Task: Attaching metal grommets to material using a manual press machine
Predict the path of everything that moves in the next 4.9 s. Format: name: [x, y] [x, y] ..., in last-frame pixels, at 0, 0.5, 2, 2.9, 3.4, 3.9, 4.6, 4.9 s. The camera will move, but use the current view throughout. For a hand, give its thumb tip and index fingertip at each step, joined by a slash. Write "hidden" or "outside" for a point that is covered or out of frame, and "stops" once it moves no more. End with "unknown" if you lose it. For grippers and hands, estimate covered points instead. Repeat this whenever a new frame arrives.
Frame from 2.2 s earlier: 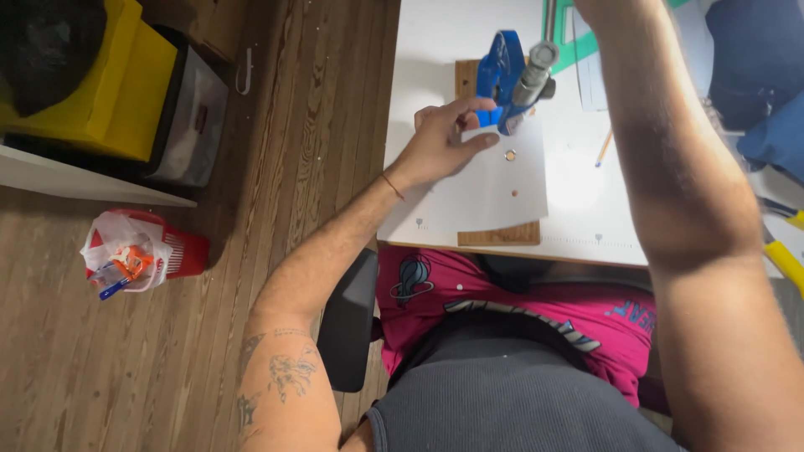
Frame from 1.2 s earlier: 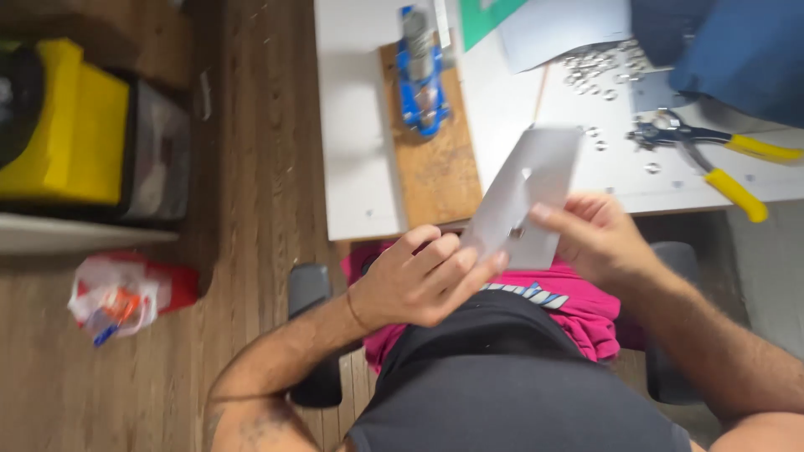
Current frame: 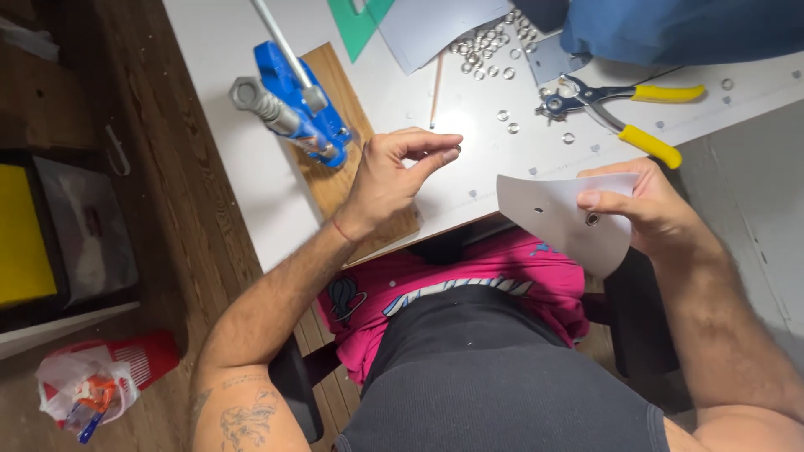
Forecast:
white sheet with grommets: [565, 220] [542, 211] [498, 206] [484, 293] [480, 272] [488, 193] [447, 218] [443, 215]
small metal grommet: [455, 151] hidden hidden [459, 288] [462, 260] [440, 233] [416, 202] [417, 203]
left hand: [455, 152]/[460, 140] [425, 155]/[421, 146] [462, 203]/[452, 189] [439, 282]/[447, 282] [443, 260]/[449, 250] [376, 203]/[385, 214] [414, 210]/[413, 196] [417, 211]/[410, 189]
right hand: [577, 198]/[588, 218] [555, 194]/[564, 208] [541, 166]/[519, 182] [571, 273]/[560, 256] [542, 278]/[523, 248] [512, 194]/[533, 179] [467, 209]/[465, 205] [466, 205]/[464, 198]

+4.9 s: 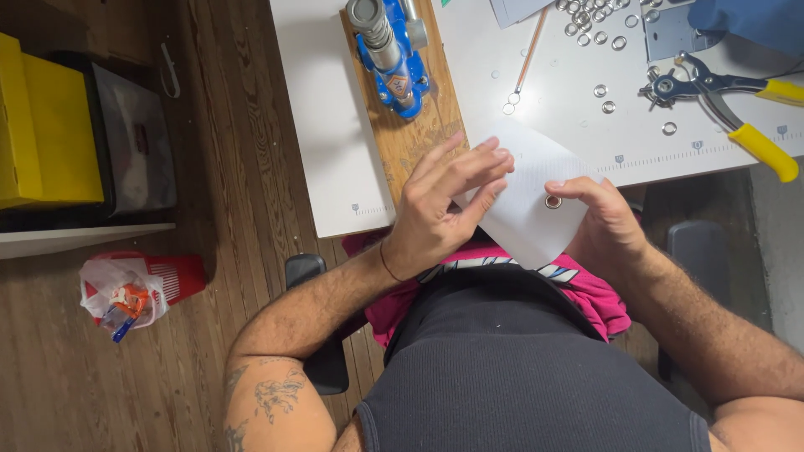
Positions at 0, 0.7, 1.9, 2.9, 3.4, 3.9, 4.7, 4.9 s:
white sheet with grommets: [528, 192] [527, 195] [315, 167] [366, 85] [363, 82] [364, 75] [354, 80] [346, 78]
thin metal washer ring: [509, 109] [509, 109] [509, 109] [509, 109] [509, 109] [477, 104] [421, 94] [410, 95]
left hand: [506, 182]/[509, 156] [508, 185]/[504, 172] [289, 179]/[296, 169] [396, 114]/[407, 101] [419, 146]/[410, 105] [397, 125]/[416, 100] [402, 116]/[405, 108] [393, 117]/[404, 110]
right hand: [549, 186]/[547, 179] [547, 194]/[546, 199] [487, 173]/[475, 151] [417, 71]/[416, 76] [507, 42]/[505, 51] [516, 178]/[510, 145] [425, 96]/[433, 90] [413, 90]/[412, 75]

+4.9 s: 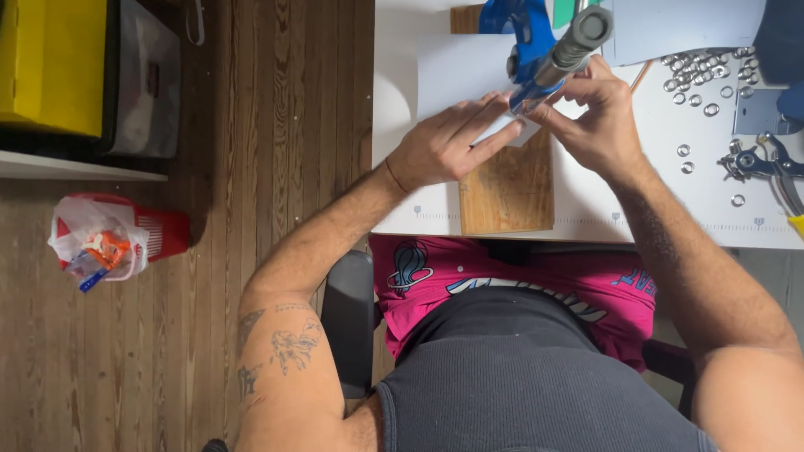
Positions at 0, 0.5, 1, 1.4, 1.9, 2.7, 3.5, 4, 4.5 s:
white sheet with grommets: [465, 78] [465, 82] [463, 82] [461, 81] [462, 81] [469, 83] [474, 84] [486, 92] [502, 101]
left hand: [500, 128]/[517, 124] [508, 129]/[522, 120] [508, 129]/[517, 120] [498, 129]/[519, 125] [502, 128]/[518, 123] [516, 172]/[516, 121] [511, 162]/[528, 117] stops
right hand: [524, 105]/[527, 91] [526, 107]/[532, 104] [525, 115]/[543, 109] [525, 112]/[519, 99] [517, 120]/[525, 105] [523, 128]/[577, 123] [548, 112]/[534, 120] outside unknown

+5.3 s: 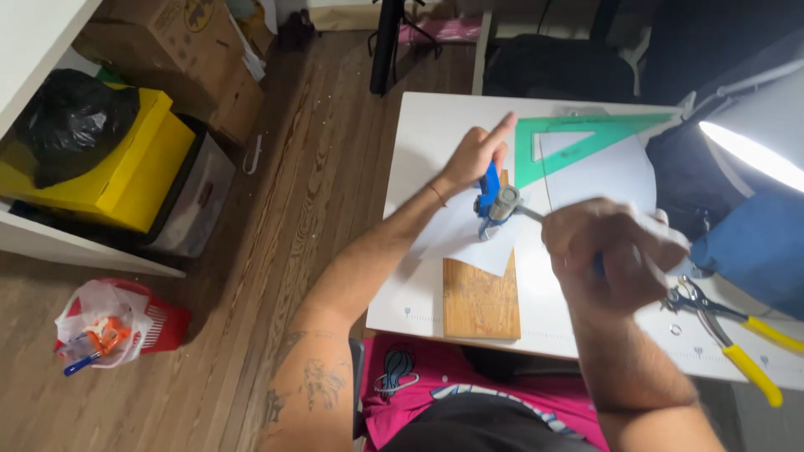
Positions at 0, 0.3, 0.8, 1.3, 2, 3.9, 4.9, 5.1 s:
white sheet with grommets: [467, 236] [467, 236] [467, 236] [467, 224] [511, 333] [451, 131] [416, 165] [416, 165]
plain white sheet: [601, 176] [601, 176] [601, 176] [601, 176] [601, 176] [617, 195] [517, 321] [469, 321]
small metal grommet: hidden hidden hidden hidden [534, 304] hidden [430, 161] hidden
left hand: [514, 118]/[496, 177] [508, 113]/[493, 174] [505, 112]/[496, 172] [470, 271]/[465, 229] [498, 315]/[487, 290] [458, 108]/[448, 120] [498, 295]/[510, 291] [489, 281]/[489, 274]
right hand: [599, 239]/[577, 259] [621, 275]/[607, 288] [610, 375]/[567, 357] [605, 76]/[587, 99] [540, 297]/[537, 291] [664, 212]/[659, 221] [569, 295]/[563, 283] [518, 281]/[509, 266]

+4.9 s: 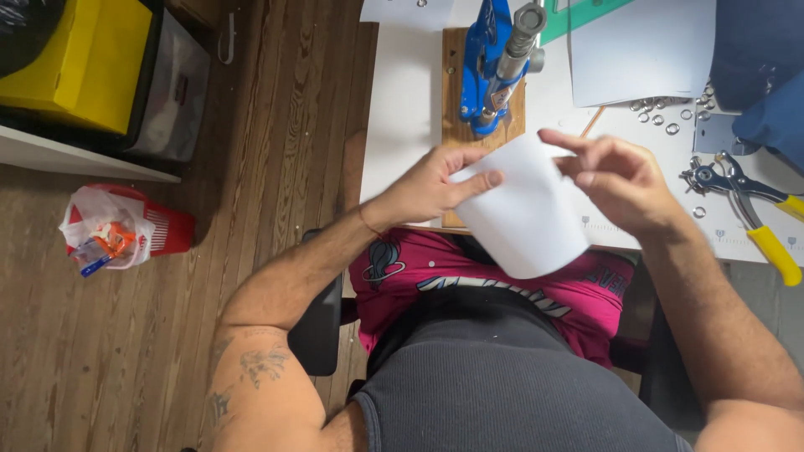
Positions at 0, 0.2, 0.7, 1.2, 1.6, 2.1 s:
plain white sheet: [521, 207] [467, 211] [483, 144] [476, 149] [478, 149] [471, 147]
left hand: [501, 179]/[516, 176] [492, 165]/[493, 157] [496, 127]/[492, 98] [490, 122]/[487, 106] stops
right hand: [584, 179]/[580, 164] [526, 167]/[517, 150] [514, 96]/[514, 98] [511, 98]/[512, 102] [510, 95]/[517, 87] [496, 102]/[494, 78]

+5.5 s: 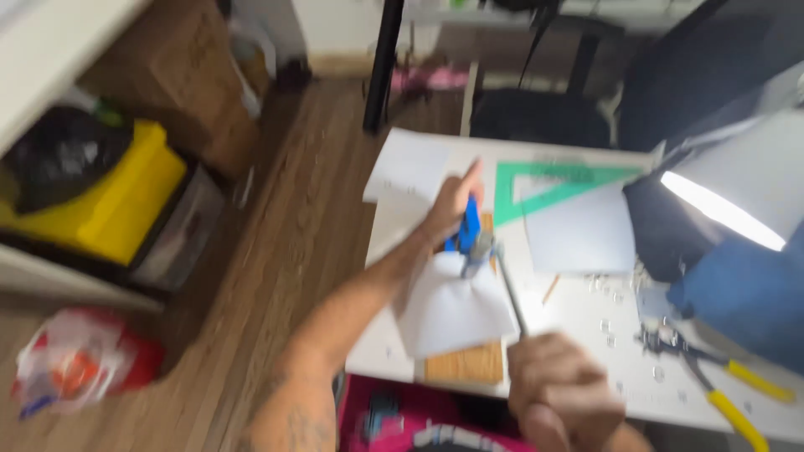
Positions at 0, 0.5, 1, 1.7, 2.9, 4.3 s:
plain white sheet: [457, 305] [446, 320] [427, 317] [459, 370] [537, 368] [492, 306]
blue grommet press with lever: [474, 241] [460, 257] [466, 239] [474, 252] stops
left hand: [482, 162]/[479, 213] [436, 264]/[441, 259] [435, 266]/[436, 274] [473, 305]/[470, 311] [471, 319]/[466, 295] [458, 273]/[444, 247]
right hand: [534, 410]/[546, 420] [540, 58]/[533, 87] [533, 146]/[534, 133] [495, 329]/[489, 327] [575, 332]/[569, 319] [519, 305]/[516, 311]

